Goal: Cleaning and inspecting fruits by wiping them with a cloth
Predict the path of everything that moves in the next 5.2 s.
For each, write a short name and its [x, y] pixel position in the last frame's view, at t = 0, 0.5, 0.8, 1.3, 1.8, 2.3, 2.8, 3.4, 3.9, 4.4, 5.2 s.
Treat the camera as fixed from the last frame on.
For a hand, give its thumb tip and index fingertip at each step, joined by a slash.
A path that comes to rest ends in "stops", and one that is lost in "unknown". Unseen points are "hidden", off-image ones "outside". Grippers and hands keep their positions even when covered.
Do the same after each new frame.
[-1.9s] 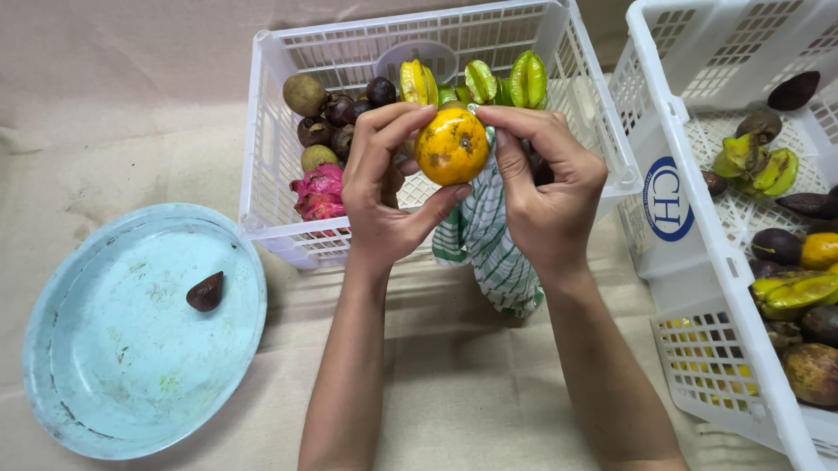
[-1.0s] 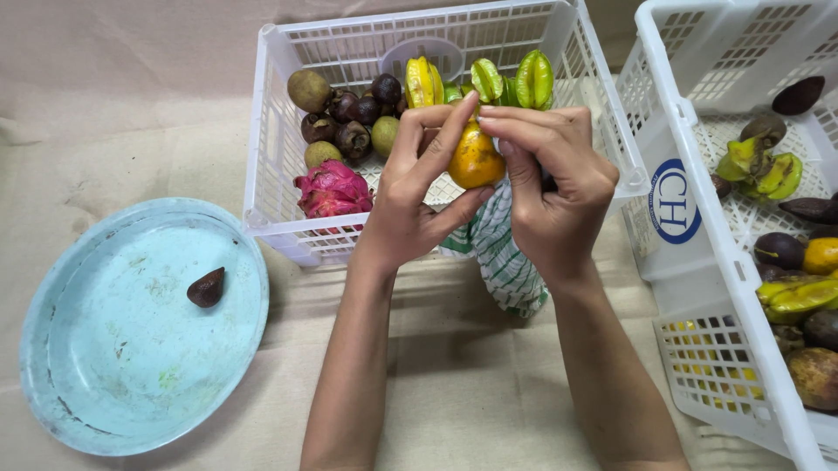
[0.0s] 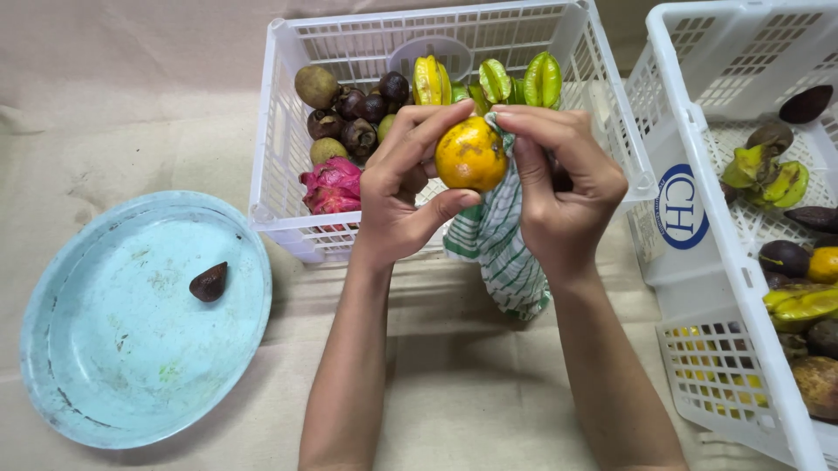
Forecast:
blemished yellow-orange tangerine: [471, 154] [448, 130] [458, 130] [476, 133] [492, 158] [505, 165] [496, 168] [477, 144] [474, 138] [466, 132] [486, 163]
left hand: [476, 195]/[465, 108] [455, 176]/[420, 97] [477, 174]/[440, 92] [481, 166]/[466, 109] [500, 195]/[478, 128] [503, 201]/[491, 133] [501, 197]/[486, 128] [493, 175]/[459, 114] [489, 178]/[460, 100] [484, 167]/[445, 98] [503, 199]/[473, 124]
right hand: [516, 127]/[501, 122] [479, 161]/[474, 152] [498, 144]/[498, 139] [480, 166]/[456, 172] [522, 129]/[514, 113] [527, 124]/[514, 114] [525, 131]/[513, 129] [501, 152]/[480, 148] [505, 143]/[499, 145] [483, 152]/[467, 150] [519, 125]/[511, 120]

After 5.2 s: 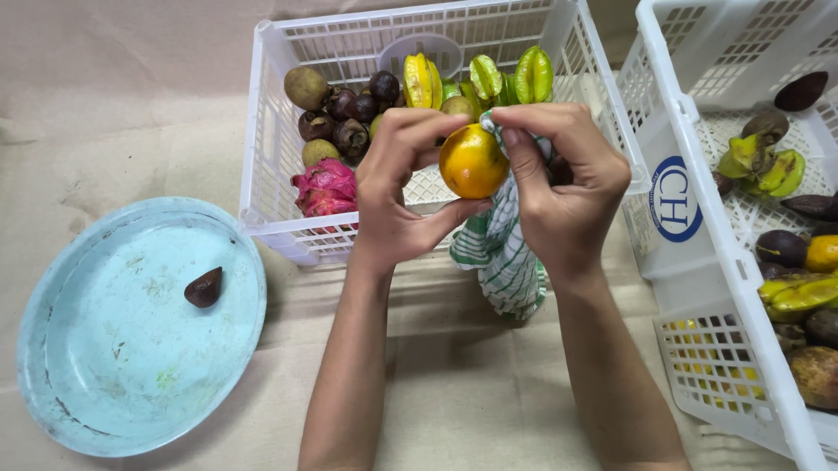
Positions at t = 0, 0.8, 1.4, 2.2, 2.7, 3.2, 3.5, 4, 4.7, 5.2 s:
blemished yellow-orange tangerine: [474, 161] [465, 145] [470, 163] [446, 134] [441, 132] [472, 154] [458, 136] [470, 143] [459, 132] [430, 123]
green and white checked cloth: [503, 249] [493, 257] [496, 245] [485, 241] [478, 246] [498, 250] [490, 253] [492, 252] [491, 251] [483, 241]
left hand: [493, 198]/[460, 122] [469, 183]/[455, 110] [470, 196]/[462, 125] [463, 181]/[416, 118] [468, 174]/[417, 120] [493, 194]/[466, 130] [461, 175]/[441, 108] [487, 184]/[457, 106] [467, 166]/[443, 103] [430, 164]/[400, 87]
right hand: [507, 122]/[498, 117] [470, 163]/[451, 165] [504, 127]/[490, 137] [487, 134]/[484, 119] [473, 146]/[468, 141] [496, 130]/[492, 130] [465, 168]/[451, 172] [490, 140]/[473, 142] [477, 157]/[468, 165] [465, 152]/[487, 106]

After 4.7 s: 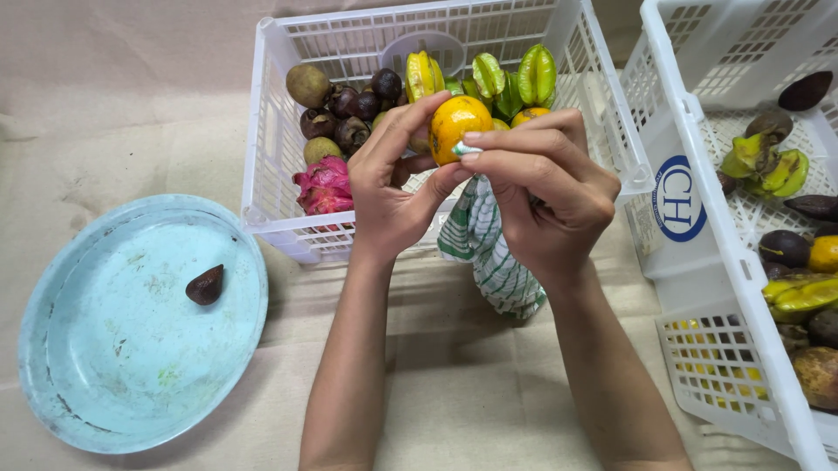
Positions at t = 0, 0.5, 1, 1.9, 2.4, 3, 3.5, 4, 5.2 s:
blemished yellow-orange tangerine: [461, 130] [432, 121] [450, 135] [451, 139] [460, 139] [443, 128] [422, 122] [428, 123] [484, 121]
green and white checked cloth: [492, 249] [485, 239] [481, 241] [481, 233] [486, 234] [478, 239] [469, 300] [455, 304] [455, 304]
left hand: [468, 164]/[445, 100] [432, 161]/[401, 84] [459, 175]/[430, 101] [479, 179]/[423, 97] [483, 172]/[446, 96] [473, 159]/[424, 85] [456, 158]/[394, 79] [460, 158]/[402, 81] [487, 172]/[445, 93]
right hand: [479, 154]/[470, 162] [467, 149]/[489, 103] [481, 135]/[477, 113] [499, 134]/[503, 110] [502, 128]/[500, 105] [486, 141]/[486, 126] [435, 271]/[412, 273] [443, 285]/[430, 265] [497, 155]/[511, 82]

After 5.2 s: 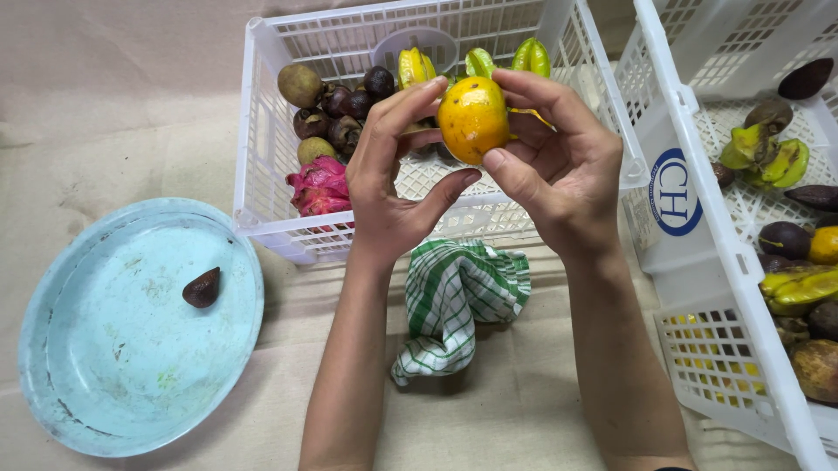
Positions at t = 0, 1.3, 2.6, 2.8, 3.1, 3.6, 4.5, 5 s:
blemished yellow-orange tangerine: [474, 119] [481, 126] [471, 127] [487, 115] [491, 110] [495, 95] [524, 5] [509, 75]
left hand: [478, 170]/[433, 91] [446, 152]/[427, 92] [430, 136]/[427, 122] [425, 137]/[418, 115] [406, 132]/[397, 106] [398, 126]/[392, 98] [394, 125]/[390, 106] [405, 147]/[394, 116]
right hand: [488, 153]/[500, 79] [474, 172]/[488, 77] [452, 173]/[488, 77] [466, 156]/[508, 67] [472, 146]/[515, 72] [508, 110]/[505, 70] outside [501, 97]/[515, 54]

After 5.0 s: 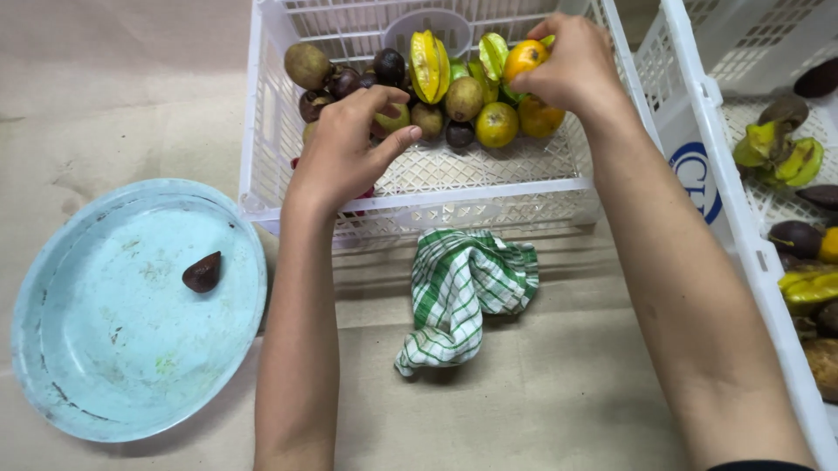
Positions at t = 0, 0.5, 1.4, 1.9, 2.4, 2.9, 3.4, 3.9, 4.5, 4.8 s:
blemished yellow-orange tangerine: [526, 62] [516, 87] stops
dark brown snake fruit: hidden hidden hidden hidden hidden [714, 74] [688, 39] [435, 71] [459, 120] [461, 120]
left hand: [418, 133]/[407, 100] [417, 132]/[407, 101] [416, 135]/[407, 104] [414, 132]/[406, 103] [414, 133]/[406, 103] [411, 126]/[402, 87] [565, 108]/[562, 47] [438, 102]/[410, 71] [449, 141]/[435, 99] [448, 141]/[439, 101]
right hand: [515, 85]/[531, 40] [497, 110]/[521, 69] [713, 31]/[726, 22] [692, 153]/[688, 105] [646, 144]/[649, 136] [704, 110]/[707, 49] [676, 100]/[698, 5] [456, 82]/[425, 42] [461, 146]/[475, 85] [464, 146]/[483, 93]

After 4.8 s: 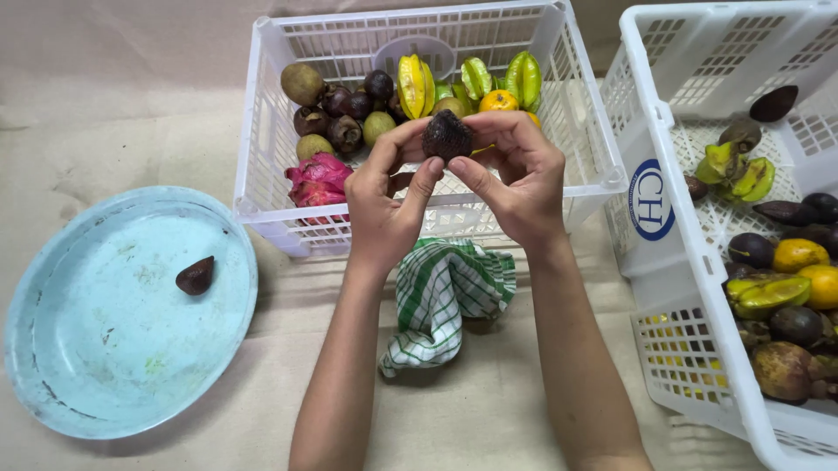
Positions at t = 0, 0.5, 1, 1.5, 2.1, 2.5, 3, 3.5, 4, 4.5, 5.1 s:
left hand: [434, 154]/[427, 119] [433, 156]/[426, 122] [439, 158]/[432, 117] [435, 154]/[430, 116] [439, 155]/[430, 118] [441, 156]/[432, 119] [437, 152]/[431, 121] [445, 157]/[427, 119] [456, 165]/[429, 115] [449, 165]/[421, 107] [442, 161]/[429, 113]
right hand: [449, 159]/[467, 113] [448, 158]/[465, 116] [460, 148]/[473, 110] [459, 149]/[473, 111] [460, 147]/[474, 108] [453, 157]/[476, 105] [462, 148]/[472, 98] [460, 154]/[469, 101] [475, 158]/[473, 112] [467, 154]/[465, 111] [470, 144]/[465, 95]

